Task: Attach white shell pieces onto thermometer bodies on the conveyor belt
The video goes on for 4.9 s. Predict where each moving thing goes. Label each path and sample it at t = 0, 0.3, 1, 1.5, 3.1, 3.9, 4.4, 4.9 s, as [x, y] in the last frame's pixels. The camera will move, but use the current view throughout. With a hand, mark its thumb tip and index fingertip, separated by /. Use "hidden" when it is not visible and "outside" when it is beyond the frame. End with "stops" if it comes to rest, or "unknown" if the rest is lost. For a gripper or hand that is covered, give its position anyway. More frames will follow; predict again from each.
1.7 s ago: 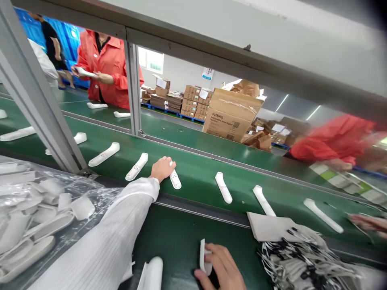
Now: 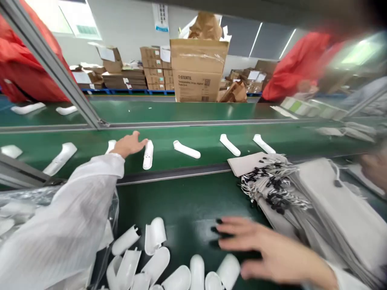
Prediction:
white thermometer body: [148, 155] [153, 153] [160, 152] [202, 143] stops
white thermometer body: [111, 147] [111, 147] [111, 147] [126, 153] [172, 144] stops
white thermometer body: [60, 160] [60, 160] [60, 160] [60, 160] hidden [138, 146] [138, 153] [143, 152]
white shell piece: [228, 271] [219, 249] [168, 162] hidden hidden hidden hidden hidden
left hand: [148, 137]/[139, 133] [152, 138]/[152, 141] [160, 144]/[156, 143] [138, 143]/[134, 144] [156, 135]/[151, 137] [145, 139]/[142, 143] [153, 140]/[151, 145] [161, 140]/[158, 142]
right hand: [233, 255]/[214, 231] [217, 242]/[207, 230] [168, 165]/[165, 159] [170, 229]/[146, 241] [159, 166]/[159, 158] [140, 234]/[126, 239] [169, 158]/[158, 155] [167, 165]/[161, 161]

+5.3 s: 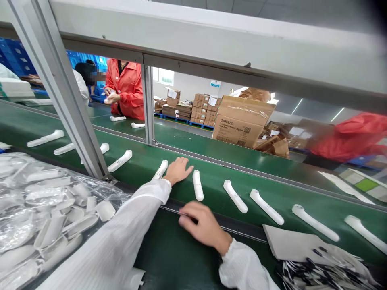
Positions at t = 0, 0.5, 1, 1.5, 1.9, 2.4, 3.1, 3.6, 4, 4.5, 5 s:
white thermometer body: [160, 170] [170, 173] [168, 178] [174, 179] [231, 196] stops
white thermometer body: [120, 161] [120, 161] [120, 161] [120, 161] [143, 170] [161, 178] [172, 181] [182, 181] [198, 187] stops
white thermometer body: hidden [110, 159] [110, 159] [110, 159] [110, 159] [110, 159] [110, 159] [110, 159] [110, 159] [165, 178] [164, 178]
white shell piece: hidden [163, 263] [174, 184] [178, 184] hidden hidden hidden hidden hidden hidden hidden
white shell piece: hidden hidden hidden hidden outside [160, 225] [170, 189] [181, 186] hidden hidden hidden
white shell piece: hidden hidden hidden hidden hidden hidden hidden hidden outside [228, 259] [174, 184]
left hand: [192, 166]/[187, 162] [172, 165]/[171, 164] [178, 168]/[176, 167] [187, 169]/[184, 167] [161, 162]/[156, 157] [163, 168]/[158, 164] [172, 168]/[167, 170] [183, 166]/[178, 164] [163, 159]/[158, 153] [170, 165]/[167, 165] [175, 167]/[172, 168]
right hand: [181, 224]/[177, 215] [170, 256]/[162, 258] [180, 189]/[173, 183] [180, 191]/[177, 184] outside [145, 252]/[148, 248] [171, 194]/[171, 189] [181, 192]/[180, 182] outside [228, 263]/[215, 241] [173, 187]/[172, 180]

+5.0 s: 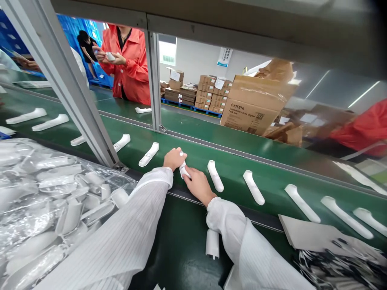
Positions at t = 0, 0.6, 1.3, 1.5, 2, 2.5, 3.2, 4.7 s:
white thermometer body: [183, 168] [193, 169] stops
white thermometer body: [149, 154] [163, 159] [179, 165] [181, 166] [191, 171] stops
white thermometer body: [122, 143] [122, 143] [122, 143] [122, 143] [122, 143] [164, 162] [178, 169] [220, 174]
white thermometer body: hidden hidden hidden hidden [119, 143] [119, 143] [119, 143] [173, 162]
white shell piece: [212, 243] [212, 243] [188, 171] [189, 174] hidden hidden hidden hidden
white shell piece: [235, 280] [235, 280] hidden hidden hidden [221, 231] [191, 177] hidden
left hand: [184, 154]/[181, 155] [178, 146]/[173, 141] [182, 155]/[178, 154] [185, 155]/[181, 155] [184, 147]/[177, 143] [172, 151]/[168, 151] [183, 154]/[179, 156] [174, 151]/[170, 150]
right hand: [185, 175]/[183, 168] [208, 224]/[192, 220] [186, 174]/[189, 169] [186, 177]/[189, 174] [209, 192]/[203, 187] [220, 223]/[206, 212] [193, 182]/[186, 171] [204, 231]/[191, 232]

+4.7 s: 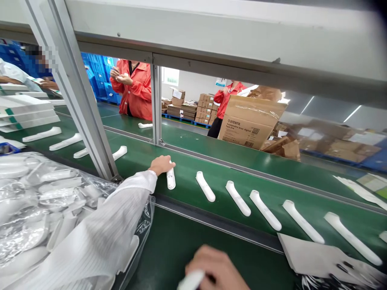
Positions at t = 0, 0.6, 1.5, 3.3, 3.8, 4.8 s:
white thermometer body: [171, 176] [186, 185] [230, 197] stops
white thermometer body: [119, 153] [119, 153] [142, 167] [190, 181] stops
white thermometer body: hidden hidden [116, 152] [156, 174] [168, 178] [208, 192]
white thermometer body: hidden hidden hidden [117, 154] [117, 154] [140, 157]
white shell piece: [191, 281] [191, 194] hidden hidden hidden hidden
left hand: [173, 164]/[169, 164] [184, 169]/[180, 170] [148, 160]/[142, 156] [162, 166]/[156, 161] [171, 168]/[168, 167] [144, 161]/[139, 156]
right hand: [198, 250]/[185, 251] [189, 198]/[185, 189] outside unknown

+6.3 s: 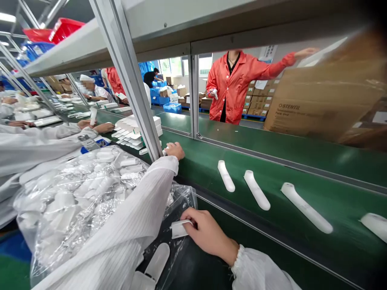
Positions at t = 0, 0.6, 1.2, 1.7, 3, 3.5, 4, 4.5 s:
white thermometer body: hidden [210, 168] [222, 172] [276, 219] stops
white shell piece: [180, 229] [217, 178] [224, 178] hidden hidden hidden hidden hidden
white shell piece: hidden hidden [146, 287] [165, 249] hidden hidden hidden hidden
left hand: [182, 151]/[176, 144] [208, 156]/[203, 154] [225, 163]/[218, 156] [181, 153]/[172, 146] [205, 215]/[207, 192] outside outside/[175, 276] [146, 282]/[136, 255]
right hand: [186, 224]/[178, 225] [217, 183]/[212, 174] [221, 186]/[217, 181] [173, 244]/[164, 243] outside outside outside/[196, 281] [153, 229]/[148, 211]

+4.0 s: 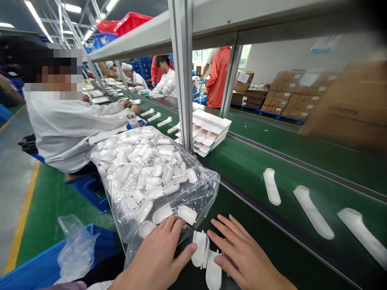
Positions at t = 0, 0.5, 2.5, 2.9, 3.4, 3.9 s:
bunch of white shell pieces: hidden hidden [180, 212] [205, 232] [225, 242] [234, 247]
clear plastic bag of shells: [148, 177] [148, 177] [137, 172] [141, 171] [145, 181] [144, 175]
left hand: [197, 246]/[194, 226] [173, 223]/[165, 206] [163, 195]/[164, 186] [185, 207]/[182, 194] [200, 237]/[198, 215] [174, 191]/[165, 181]
right hand: [222, 258]/[210, 233] [178, 192]/[175, 179] unknown

